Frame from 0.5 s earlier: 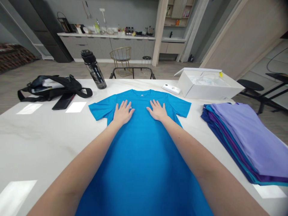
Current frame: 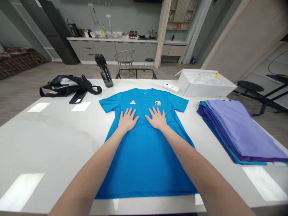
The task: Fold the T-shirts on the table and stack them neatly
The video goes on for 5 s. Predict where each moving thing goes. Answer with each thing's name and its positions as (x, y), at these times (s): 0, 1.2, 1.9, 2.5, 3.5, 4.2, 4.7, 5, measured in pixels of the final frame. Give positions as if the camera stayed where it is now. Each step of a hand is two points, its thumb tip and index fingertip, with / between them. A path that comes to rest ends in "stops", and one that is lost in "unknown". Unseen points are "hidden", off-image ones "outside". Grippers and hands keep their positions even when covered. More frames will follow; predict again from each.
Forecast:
left hand: (139, 117)/(135, 110) (142, 172)/(140, 153) (126, 178)/(127, 159) (125, 184)/(124, 163) (154, 116)/(150, 110) stops
right hand: (146, 115)/(149, 109) (178, 160)/(177, 144) (185, 179)/(184, 161) (185, 179)/(184, 159) (161, 110)/(163, 105) (174, 100)/(177, 100) (168, 95)/(170, 94) (156, 98)/(157, 97)

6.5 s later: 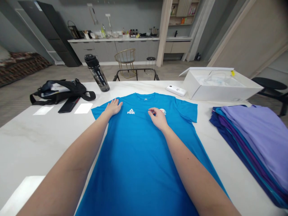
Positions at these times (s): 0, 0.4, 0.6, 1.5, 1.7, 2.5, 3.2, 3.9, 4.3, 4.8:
left hand: (122, 102)/(118, 100) (116, 107)/(115, 103) (111, 108)/(111, 103) (126, 103)/(122, 100) (124, 102)/(120, 100) (140, 99)/(135, 95) (149, 140)/(146, 128) (151, 202)/(147, 172) outside/(155, 202) outside/(122, 203)
right hand: (149, 112)/(148, 111) (149, 112)/(148, 111) (149, 112)/(148, 111) (174, 100)/(177, 100) (173, 101)/(177, 100) (150, 97)/(154, 92) (150, 137)/(153, 126) (170, 190)/(172, 164) outside/(174, 187) outside/(205, 205)

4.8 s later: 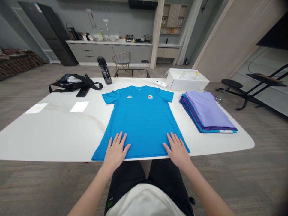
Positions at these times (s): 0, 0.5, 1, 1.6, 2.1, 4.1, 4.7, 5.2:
bright blue T-shirt: (140, 122) (140, 122) (140, 122) (140, 122) (140, 122) (140, 121) (137, 124) (134, 124)
left hand: (129, 144)/(126, 133) (124, 130)/(120, 122) (129, 131)/(127, 122) (144, 132)/(144, 123) (139, 137)/(141, 130) unknown
right hand: (164, 143)/(167, 133) (162, 127)/(167, 120) (162, 129)/(166, 121) (158, 128)/(160, 120) (167, 132)/(168, 126) (143, 80)/(142, 82) (148, 88)/(148, 88) (149, 86)/(150, 87)

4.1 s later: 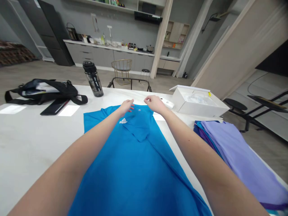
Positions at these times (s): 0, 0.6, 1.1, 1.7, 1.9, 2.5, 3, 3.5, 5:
bright blue T-shirt: (135, 156) (129, 153) (126, 151) (128, 166) (128, 182) (121, 202) outside outside (118, 207)
right hand: (145, 101)/(144, 103) (150, 108)/(150, 107) (151, 105)/(152, 106) (144, 129)/(143, 128) (148, 142)/(147, 139) (176, 198)/(173, 191) outside outside outside

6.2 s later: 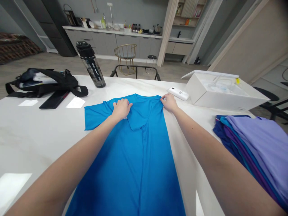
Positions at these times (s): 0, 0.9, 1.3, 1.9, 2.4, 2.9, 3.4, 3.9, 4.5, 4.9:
bright blue T-shirt: (130, 150) (130, 160) outside outside outside outside outside (126, 156) (122, 152) (138, 156)
left hand: (131, 104)/(128, 105) (148, 124)/(148, 117) (148, 153)/(151, 141) (154, 206)/(153, 179) outside outside (100, 169)/(106, 158) (97, 106)/(97, 103) (97, 92)/(92, 98) (144, 90)/(144, 94)
right hand: (161, 99)/(161, 99) (151, 111)/(151, 108) (158, 141)/(156, 134) (165, 187)/(163, 165) outside outside (140, 169)/(139, 166) (118, 102)/(118, 99) (119, 93)/(119, 93) (155, 93)/(155, 97)

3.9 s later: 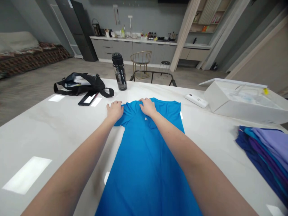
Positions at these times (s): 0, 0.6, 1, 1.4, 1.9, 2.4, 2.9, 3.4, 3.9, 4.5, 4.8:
bright blue T-shirt: (146, 153) (146, 148) (160, 155) (159, 153) (159, 151) (164, 147) (165, 152) (165, 179) (171, 209) (168, 215) outside
left hand: (123, 106)/(122, 103) (129, 94)/(124, 99) (167, 96)/(166, 99) (152, 105)/(154, 103) (153, 104)/(152, 103) (148, 92)/(148, 93) (157, 107)/(157, 105) (161, 148)/(159, 143) (152, 185)/(150, 178) (138, 210)/(136, 198) outside
right hand: (140, 104)/(139, 101) (141, 96)/(141, 96) (174, 99)/(174, 102) (168, 117)/(172, 115) (178, 116)/(178, 118) (185, 104)/(184, 108) (177, 107)/(179, 105) (164, 141)/(160, 137) (156, 175)/(153, 172) (150, 193)/(146, 188) (142, 207)/(139, 199)

